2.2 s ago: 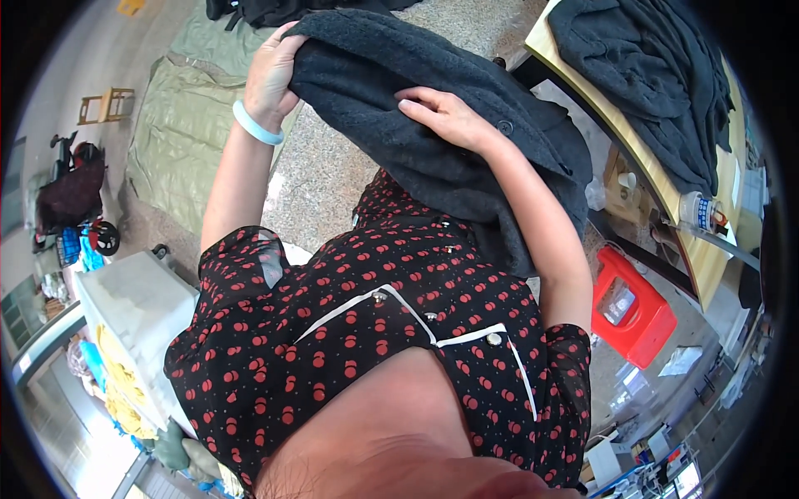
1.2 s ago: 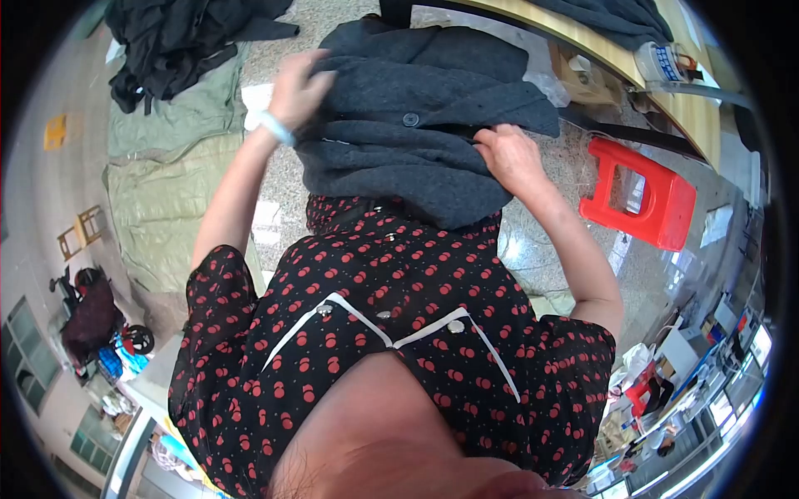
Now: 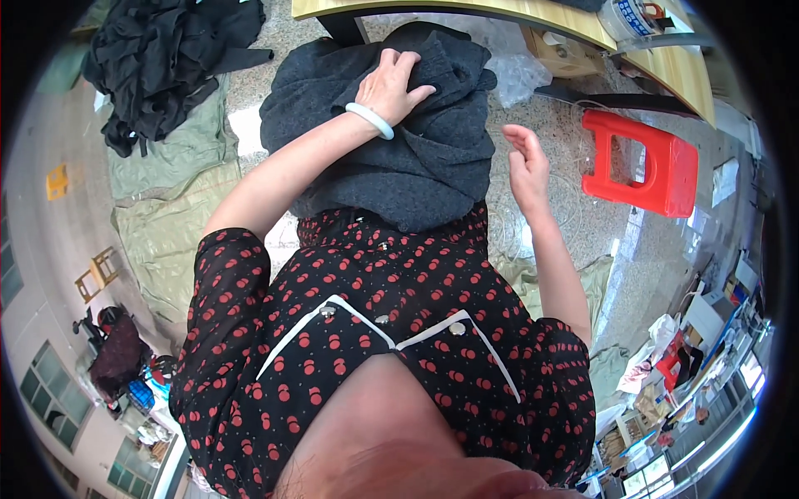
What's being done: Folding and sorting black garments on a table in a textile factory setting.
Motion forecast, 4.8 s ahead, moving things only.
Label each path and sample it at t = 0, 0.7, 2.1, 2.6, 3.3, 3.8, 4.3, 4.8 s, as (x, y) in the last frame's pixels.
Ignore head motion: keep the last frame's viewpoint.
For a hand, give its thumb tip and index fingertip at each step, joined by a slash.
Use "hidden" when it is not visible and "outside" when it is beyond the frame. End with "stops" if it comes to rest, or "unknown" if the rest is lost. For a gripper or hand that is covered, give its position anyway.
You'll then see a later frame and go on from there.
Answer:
dark charcoal buttoned cardigan: (387, 135) (405, 137) (397, 138) (393, 121) (376, 126) (369, 140) stops
left hand: (429, 89)/(417, 64) (441, 51)/(431, 40) (483, 65)/(473, 76) (481, 44)/(471, 56) (491, 28)/(485, 40) (490, 47)/(482, 46) (500, 93)/(473, 66) (478, 74)/(473, 65)
right hand: (505, 154)/(498, 128) (555, 113)/(547, 98) (542, 131)/(531, 119) (573, 111)/(562, 91) (514, 55)/(508, 44) (514, 59)/(502, 36) (507, 70)/(501, 53) (500, 69)/(497, 55)

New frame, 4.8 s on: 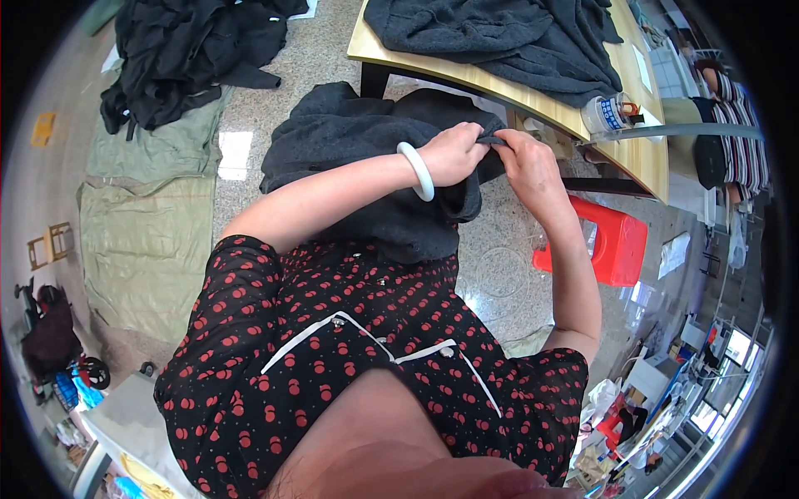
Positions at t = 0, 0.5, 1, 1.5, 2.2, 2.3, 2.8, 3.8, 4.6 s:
dark charcoal buttoned cardigan: (381, 181) (382, 178) (379, 175) (379, 173) (378, 170) (379, 170) (375, 172) (372, 160) (381, 169)
left hand: (482, 148)/(477, 140) (473, 146)/(479, 141) (474, 143)/(477, 134) (476, 147)/(476, 132) (466, 141)/(468, 135) (467, 140)/(470, 133) (458, 149)/(459, 141) (441, 161)/(446, 153) (483, 108)/(487, 94)
right hand: (501, 147)/(501, 136) (501, 156)/(500, 144) (495, 155)/(499, 135) (495, 153)/(495, 136) (487, 156)/(486, 146) (489, 154)/(489, 145) (475, 160)/(468, 153) (454, 173)/(451, 164) (500, 117)/(496, 107)

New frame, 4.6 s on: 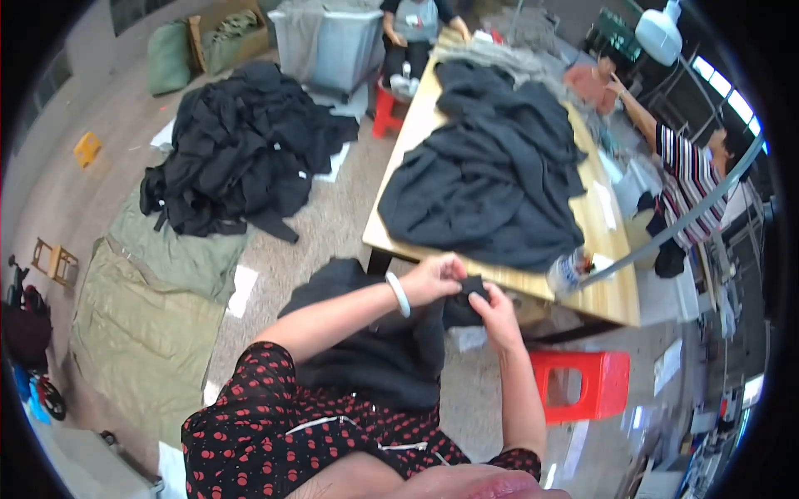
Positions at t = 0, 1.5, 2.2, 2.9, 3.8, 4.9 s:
left hand: (456, 290)/(460, 278) (340, 324)/(343, 308) (321, 322)/(324, 311) (332, 341)/(327, 335) (416, 329)/(413, 314) (427, 314)/(419, 316)
right hand: (469, 297)/(467, 288) (510, 274)/(507, 268) (531, 297)/(527, 292) (417, 336)/(417, 323) (428, 355)/(427, 348) (425, 323)/(429, 314)

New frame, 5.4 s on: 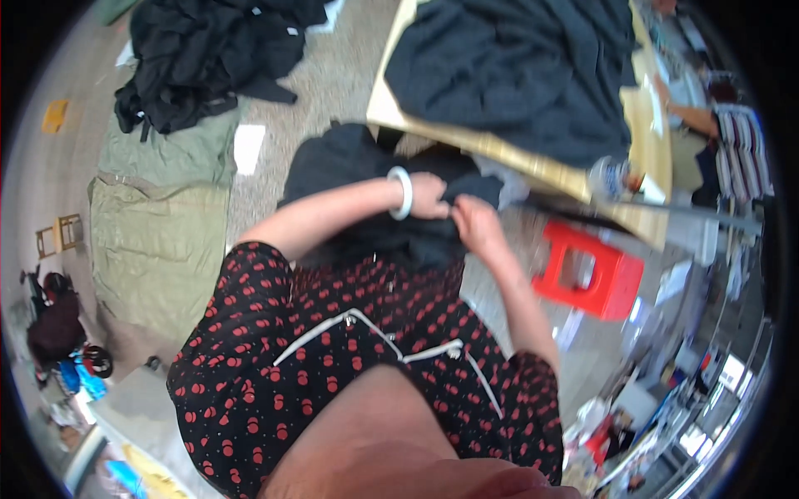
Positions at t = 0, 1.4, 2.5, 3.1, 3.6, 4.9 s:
dark charcoal buttoned cardigan: (381, 206) (389, 212) (381, 214) (381, 214) (384, 218) (359, 206)
left hand: (449, 216)/(431, 202) (409, 185)/(405, 191) (405, 188)/(398, 186) (406, 203)/(396, 194) (402, 202)/(392, 196) (346, 211)/(337, 207)
right hand: (456, 212)/(462, 211) (440, 208)/(443, 197) (417, 206)/(415, 195) (417, 203)/(421, 193) (421, 206)/(422, 198) (367, 240)/(365, 227)

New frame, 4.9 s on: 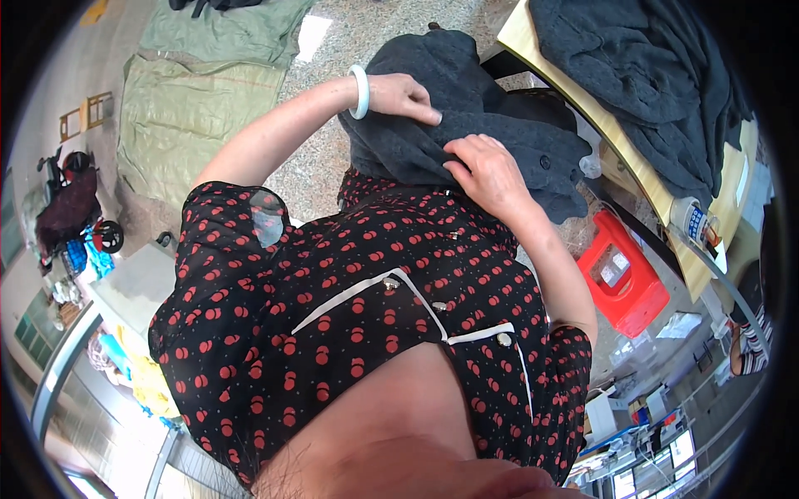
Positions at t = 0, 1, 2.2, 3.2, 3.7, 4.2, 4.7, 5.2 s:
dark charcoal buttoned cardigan: (452, 125) (458, 123) (471, 123) (464, 123) (469, 125) hidden hidden hidden
left hand: (436, 125)/(421, 116) (421, 134)/(412, 124) (434, 128)/(425, 114) (453, 148)/(455, 137) (506, 62)/(517, 48) unknown
right hand: (452, 165)/(454, 150) (447, 151)/(444, 144) (448, 128)/(458, 130) (479, 170)/(480, 135) (589, 132)/(593, 102) (641, 142)/(637, 124) unknown

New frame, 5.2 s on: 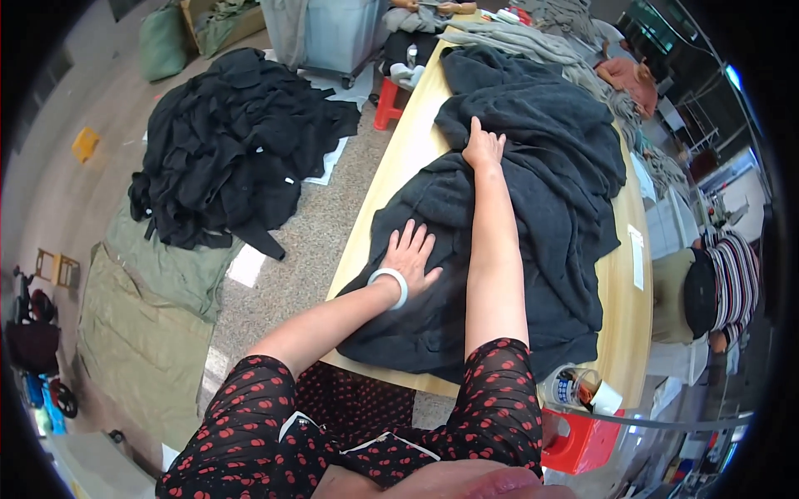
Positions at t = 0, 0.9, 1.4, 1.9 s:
dark charcoal buttoned cardigan: (531, 127) (530, 210) (485, 315) (466, 418)
left hand: (436, 269)/(428, 233) (448, 264)/(438, 234) (478, 257)/(510, 221) (493, 280)/(532, 252)
right hand: (472, 144)/(474, 128) (512, 324)/(530, 277) (341, 418)/(333, 389) outside

